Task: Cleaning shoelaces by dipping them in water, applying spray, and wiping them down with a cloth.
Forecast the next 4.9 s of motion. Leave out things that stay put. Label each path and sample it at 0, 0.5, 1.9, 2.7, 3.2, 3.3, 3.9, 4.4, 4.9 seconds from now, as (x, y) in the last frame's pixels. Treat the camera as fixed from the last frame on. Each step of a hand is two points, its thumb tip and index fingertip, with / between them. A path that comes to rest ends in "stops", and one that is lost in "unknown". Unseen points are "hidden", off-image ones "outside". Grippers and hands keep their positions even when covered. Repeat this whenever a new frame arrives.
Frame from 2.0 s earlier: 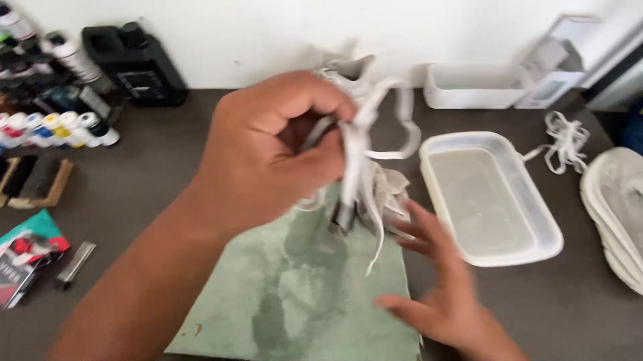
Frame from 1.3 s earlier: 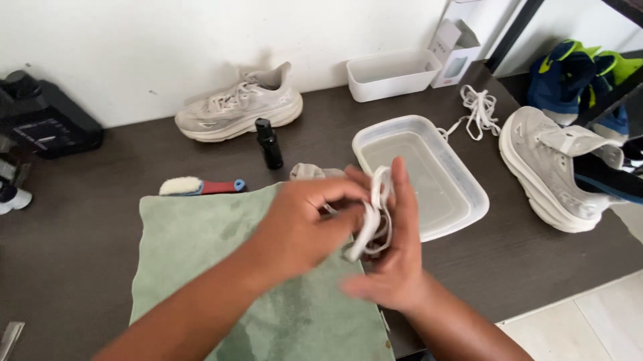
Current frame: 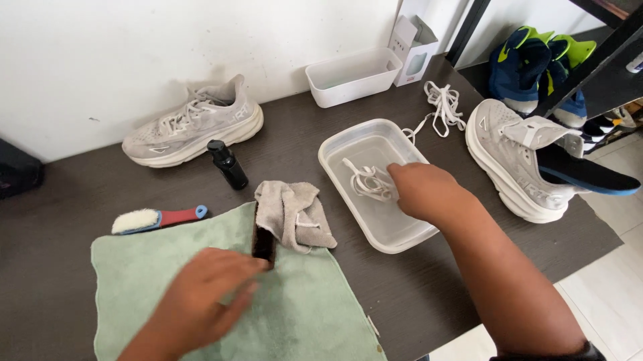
white shoelace: (370, 182) (356, 181) (378, 192) (378, 193) (383, 177) (380, 185) (388, 183) (373, 186) (383, 172)
left hand: (256, 287)/(262, 268) (203, 259)/(213, 247) (292, 250)/(284, 196) (294, 225)/(283, 177) (255, 255)/(244, 206) (240, 256)/(230, 210) (222, 247)/(218, 219) stops
right hand: (413, 194)/(401, 188) (360, 199)/(347, 160) (385, 201)/(376, 189) (385, 206)/(377, 193) (379, 185)/(382, 171) (371, 202)/(380, 163) (400, 192)/(393, 164) (393, 209)/(374, 175) (390, 173)/(395, 172)

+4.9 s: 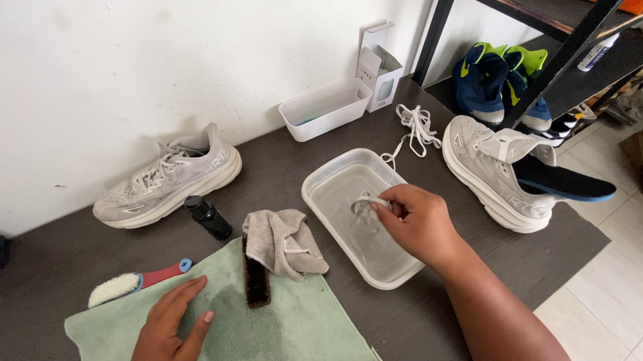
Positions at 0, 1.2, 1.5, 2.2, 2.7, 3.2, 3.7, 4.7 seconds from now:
white shoelace: (369, 207) (366, 218) (361, 231) (362, 228) (357, 233) (362, 236) (364, 229) (367, 214)
left hand: (211, 311)/(206, 280) (211, 309)/(208, 279) (212, 308)/(210, 279) (212, 308)/(213, 282) (212, 309)/(213, 285) (212, 309)/(215, 285) (211, 310)/(215, 286) (213, 309)/(218, 290)
right hand: (376, 206)/(381, 205) (364, 226)/(384, 229) (376, 240)/(350, 217) (362, 255)/(352, 210) (358, 226)/(387, 242) (372, 246)/(359, 231) (360, 224)/(382, 233) (359, 220)/(393, 231)

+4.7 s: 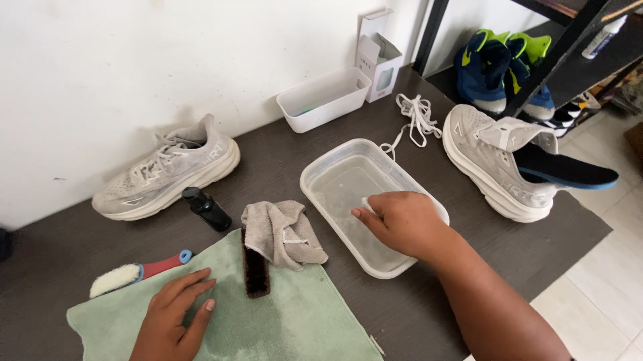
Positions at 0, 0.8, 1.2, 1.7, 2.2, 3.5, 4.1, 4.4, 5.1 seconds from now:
white shoelace: (367, 204) (371, 223) (368, 223) (365, 219) (374, 229) (386, 193) stops
small black spray bottle: (207, 209) (207, 209) (207, 209) (207, 209) (207, 209) (209, 208) (210, 201) (224, 200) (280, 196)
left hand: (213, 299)/(218, 281) (213, 298)/(217, 279) (213, 299)/(217, 280) (212, 301)/(218, 280) (210, 299)/(217, 279) (226, 215)/(199, 198) (225, 208)/(207, 188) (241, 209)/(219, 186) (301, 207)/(283, 176)
right hand: (358, 210)/(392, 221) (386, 241)/(363, 209) (372, 217)/(392, 227) (373, 250)/(357, 208) (362, 210)/(394, 224) (393, 189)/(378, 185) (401, 191)/(374, 174) (401, 181)/(374, 175) (379, 186)/(375, 199)

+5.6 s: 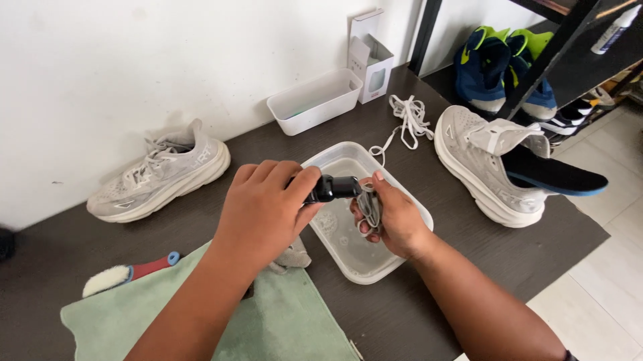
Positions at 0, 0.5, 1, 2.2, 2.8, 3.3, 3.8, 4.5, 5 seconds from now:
white shoelace: (369, 209) (372, 208) (371, 208) (375, 208) (375, 210) (374, 207) (382, 203) (378, 216) (368, 202)
small black spray bottle: (321, 189) (343, 173) (346, 167) (345, 158) (346, 156) (344, 151) (343, 164) (221, 165) (197, 188)
left hand: (315, 201)/(315, 173) (326, 175)/(344, 156) (329, 161)/(353, 154) (336, 143)/(357, 154) (347, 140)/(361, 154) (342, 138)/(358, 149) (324, 158)/(340, 149) (232, 174)/(217, 159) (209, 196)/(192, 181)
right hand: (377, 169)/(353, 198) (384, 169)/(355, 192) (382, 168)/(357, 192) (388, 166)/(357, 192) (387, 167)/(364, 199) (384, 167)/(353, 190) (393, 165)/(357, 189) (358, 189)/(357, 201) (360, 204)/(355, 218)

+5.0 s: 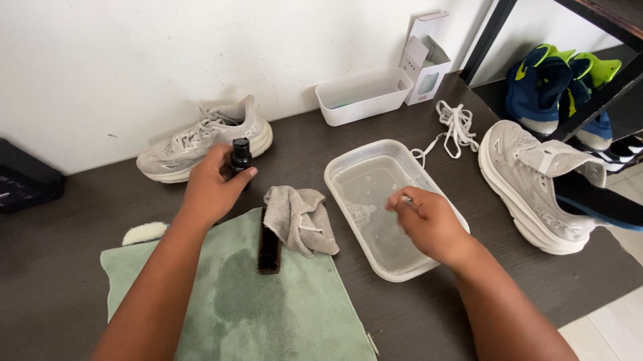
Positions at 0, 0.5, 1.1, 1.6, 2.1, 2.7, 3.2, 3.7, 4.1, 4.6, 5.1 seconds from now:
white shoelace: (406, 202) (404, 200) (419, 197) (408, 199) (400, 195) (375, 213) (380, 202) (366, 205) (372, 196) (373, 193) (383, 190)
small black spray bottle: (240, 160) (235, 169) (225, 176) stops
left hand: (254, 169)/(239, 153) (249, 177)/(234, 163) (244, 182)/(231, 167) (246, 190)/(224, 167) (205, 231)/(179, 189) (225, 281)/(221, 243) (224, 282)/(231, 259) (223, 283)/(231, 263) stops
right hand: (398, 202)/(390, 215) (394, 200)/(389, 214) (413, 185)/(404, 212) (398, 190)/(396, 212) (395, 196)/(385, 199) (376, 229)/(372, 202) (376, 203)/(397, 214) (359, 220)/(369, 192) (365, 198)/(387, 207) (371, 195)/(379, 206) (364, 185)/(381, 205)

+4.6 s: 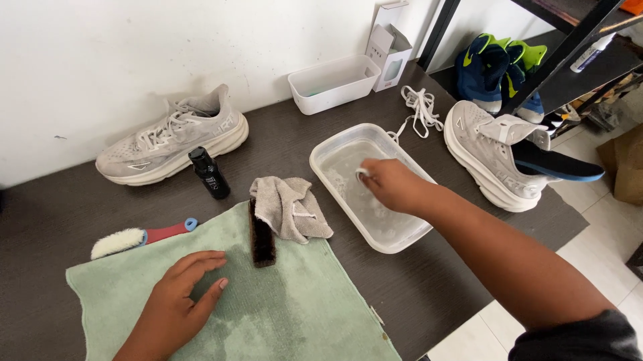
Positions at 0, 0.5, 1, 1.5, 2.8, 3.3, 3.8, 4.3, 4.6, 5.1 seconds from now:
white shoelace: (362, 174) (372, 169) hidden hidden hidden (387, 158) (381, 149) (374, 151) (376, 154) (366, 165)
right hand: (361, 176)/(369, 186) (354, 166)/(371, 184) (364, 156)/(386, 183) (360, 161)/(373, 187) (383, 146)/(386, 172) (382, 140)/(403, 167) (370, 156)/(370, 141) (376, 168)/(375, 162) (374, 152)/(384, 182) (375, 157)/(388, 178)

